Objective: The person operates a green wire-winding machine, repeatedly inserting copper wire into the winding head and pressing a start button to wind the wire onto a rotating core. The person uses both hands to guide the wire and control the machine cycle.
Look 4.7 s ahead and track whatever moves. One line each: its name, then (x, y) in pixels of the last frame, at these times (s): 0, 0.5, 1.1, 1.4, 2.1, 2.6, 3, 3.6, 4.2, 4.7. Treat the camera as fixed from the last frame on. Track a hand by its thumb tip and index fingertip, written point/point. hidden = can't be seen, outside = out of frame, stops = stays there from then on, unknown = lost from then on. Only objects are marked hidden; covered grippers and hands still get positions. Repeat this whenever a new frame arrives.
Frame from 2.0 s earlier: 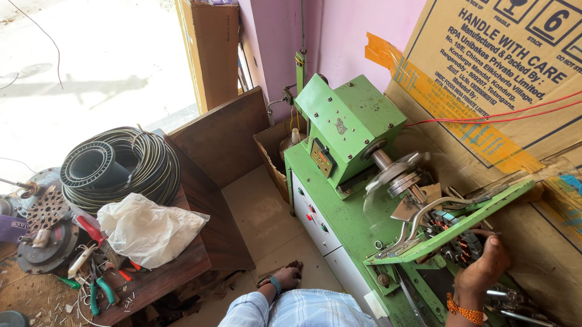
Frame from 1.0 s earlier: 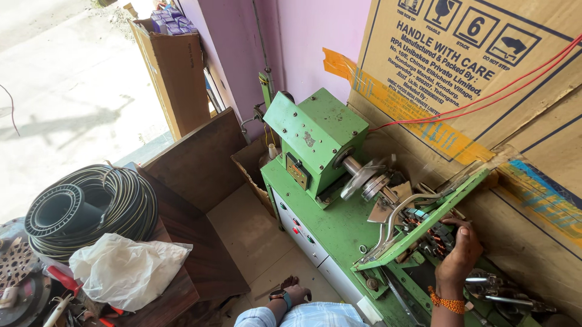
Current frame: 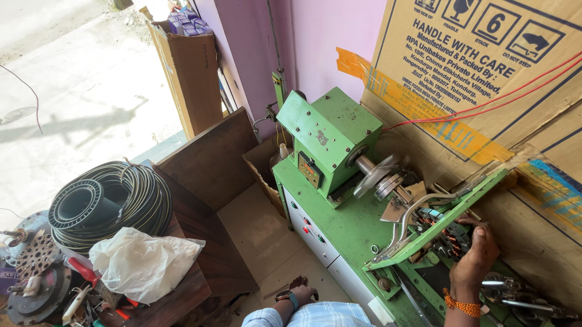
round stator core with copper windings: (443, 232) (439, 239) (428, 237) (424, 236) (419, 234) (414, 234) (420, 237) (437, 239) (434, 244) (434, 244)
left hand: (322, 307)/(323, 299) (322, 304)/(325, 297) (321, 303)/(323, 294) (322, 305)/(323, 294) (323, 310)/(325, 298) (322, 308)/(325, 298) (322, 307)/(324, 296) (318, 295)/(322, 290) (268, 194)/(275, 196) (379, 165)/(380, 152)
right hand: (482, 228)/(461, 223) (479, 235)/(461, 230) (474, 233)/(455, 228) (473, 235)/(452, 229) (469, 235)/(448, 230) (469, 237)/(444, 234) (471, 236)/(447, 231) (473, 234)/(454, 232) outside outside

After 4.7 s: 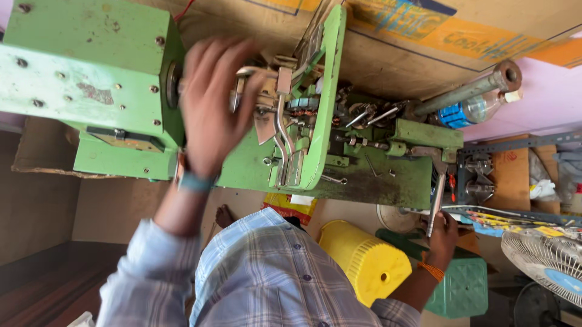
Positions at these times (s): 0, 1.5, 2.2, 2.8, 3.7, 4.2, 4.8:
round stator core with copper windings: (309, 107) (309, 107) (334, 100) (349, 85) (311, 111) stops
steel lever handle: (436, 204) (485, 174) (459, 162) (468, 169) (477, 176) (442, 204) (440, 202)
curved metal winding flyer arm: (242, 80) (234, 127) (235, 128) (235, 128) (215, 142) (213, 148) (228, 139)
left hand: (256, 75)/(245, 53) (309, 191)/(301, 157) (283, 176)/(275, 144) (238, 165)/(188, 143) (231, 169)/(233, 158) (219, 161)/(223, 159) (226, 148)/(231, 149)
right hand: (440, 215)/(439, 213) (539, 150)/(532, 153) (345, 95)/(333, 82) (356, 84)/(347, 68) (495, 177)/(487, 180) (460, 221)/(442, 232) (428, 145)/(431, 136)

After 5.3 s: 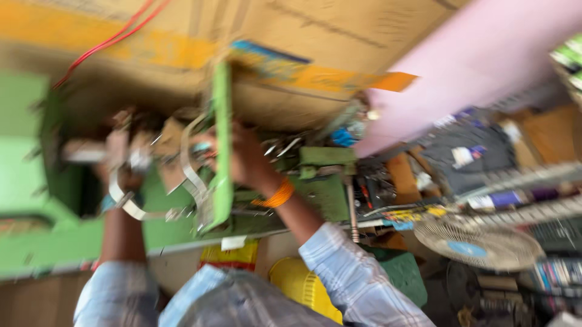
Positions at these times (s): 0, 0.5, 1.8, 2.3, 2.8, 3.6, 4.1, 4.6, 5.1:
round stator core with copper windings: (207, 150) (211, 149) hidden (201, 150) (211, 151) (209, 153) (238, 149) (238, 148) (238, 142)
left hand: (112, 127)/(126, 120) (141, 275)/(158, 290) (137, 215)/(119, 206) unknown
right hand: (206, 161)/(197, 142) (212, 160)/(204, 139) (197, 165)/(194, 146) (198, 166)/(196, 139) (206, 162)/(202, 138) (205, 163)/(212, 138) (271, 132)/(252, 130) (258, 125)/(239, 133) (257, 119)/(241, 127)

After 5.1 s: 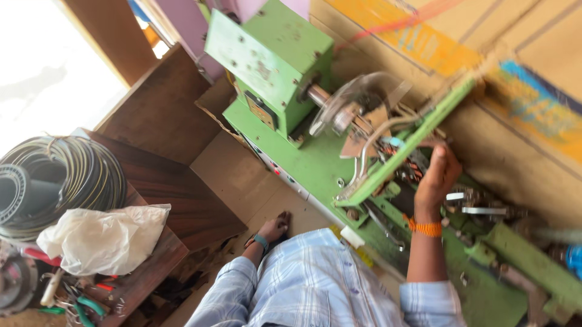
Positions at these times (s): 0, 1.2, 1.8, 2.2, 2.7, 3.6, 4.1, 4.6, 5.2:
left hand: (292, 226)/(291, 220) (291, 228)/(291, 225) (309, 250)/(322, 241) (318, 249)/(325, 242) (306, 254)/(312, 249) (287, 234)/(293, 232) (292, 235)/(297, 235) (297, 238)/(297, 232) (306, 235)/(308, 228)

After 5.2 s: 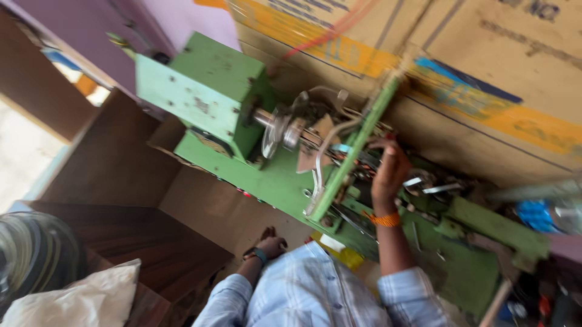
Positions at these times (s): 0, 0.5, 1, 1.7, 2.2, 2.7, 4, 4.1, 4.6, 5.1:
round stator core with copper windings: (355, 159) (349, 160) (348, 159) (369, 163) (369, 163) (369, 163) (369, 163) (369, 163) (396, 161) (423, 160)
steel lever handle: (497, 303) (497, 303) (497, 303) (492, 309) (490, 311) (485, 313) (567, 322) stops
curved metal winding flyer arm: (277, 127) (277, 127) (277, 127) (277, 127) (277, 127) hidden (271, 159) (271, 163) (264, 159) (262, 154)
left hand: (291, 251)/(292, 244) (291, 255)/(291, 247) (291, 257)/(290, 248) (123, 208)/(151, 197) (101, 167)/(137, 168) (308, 162)/(299, 134) (308, 237)/(310, 205) (310, 237)/(311, 205) (300, 224)/(303, 197) (289, 193)/(292, 177)
right hand: (393, 147)/(374, 147) (393, 152)/(372, 152) (395, 156)/(371, 155) (532, 236)/(523, 232) (478, 316)/outside (471, 312)/outside outside (520, 234)/(509, 222) (354, 160)/(350, 145) (347, 147)/(351, 137)

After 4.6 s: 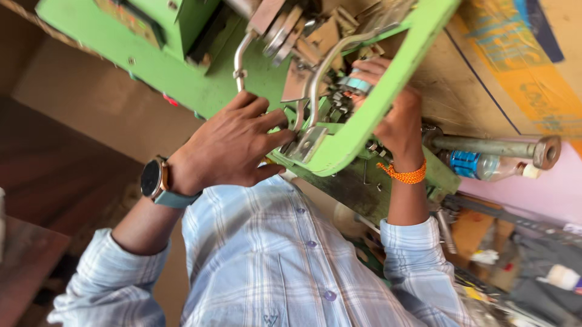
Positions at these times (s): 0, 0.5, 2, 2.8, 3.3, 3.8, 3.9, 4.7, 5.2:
round stator core with copper windings: (358, 91) (390, 97) (379, 89) (389, 81) (370, 79) (358, 85) stops
steel lever handle: (446, 232) (446, 232) (446, 232) (446, 232) (446, 232) (446, 232) (446, 232) (416, 231) (408, 228)
left hand: (281, 170)/(288, 136) (272, 130)/(278, 109) (341, 92)/(328, 46) (344, 88)/(344, 75) (331, 93)/(317, 55) (335, 90)/(329, 61) (331, 86)/(328, 64) (328, 91)/(328, 75) (326, 91)/(325, 75)
right hand: (358, 97)/(356, 76) (361, 81)/(360, 66) (385, 91)/(377, 81) (399, 85)/(387, 63) (388, 77)/(381, 63) (400, 86)/(398, 58) (424, 110)/(426, 88) (425, 244)/(404, 248) (412, 237)/(402, 239)

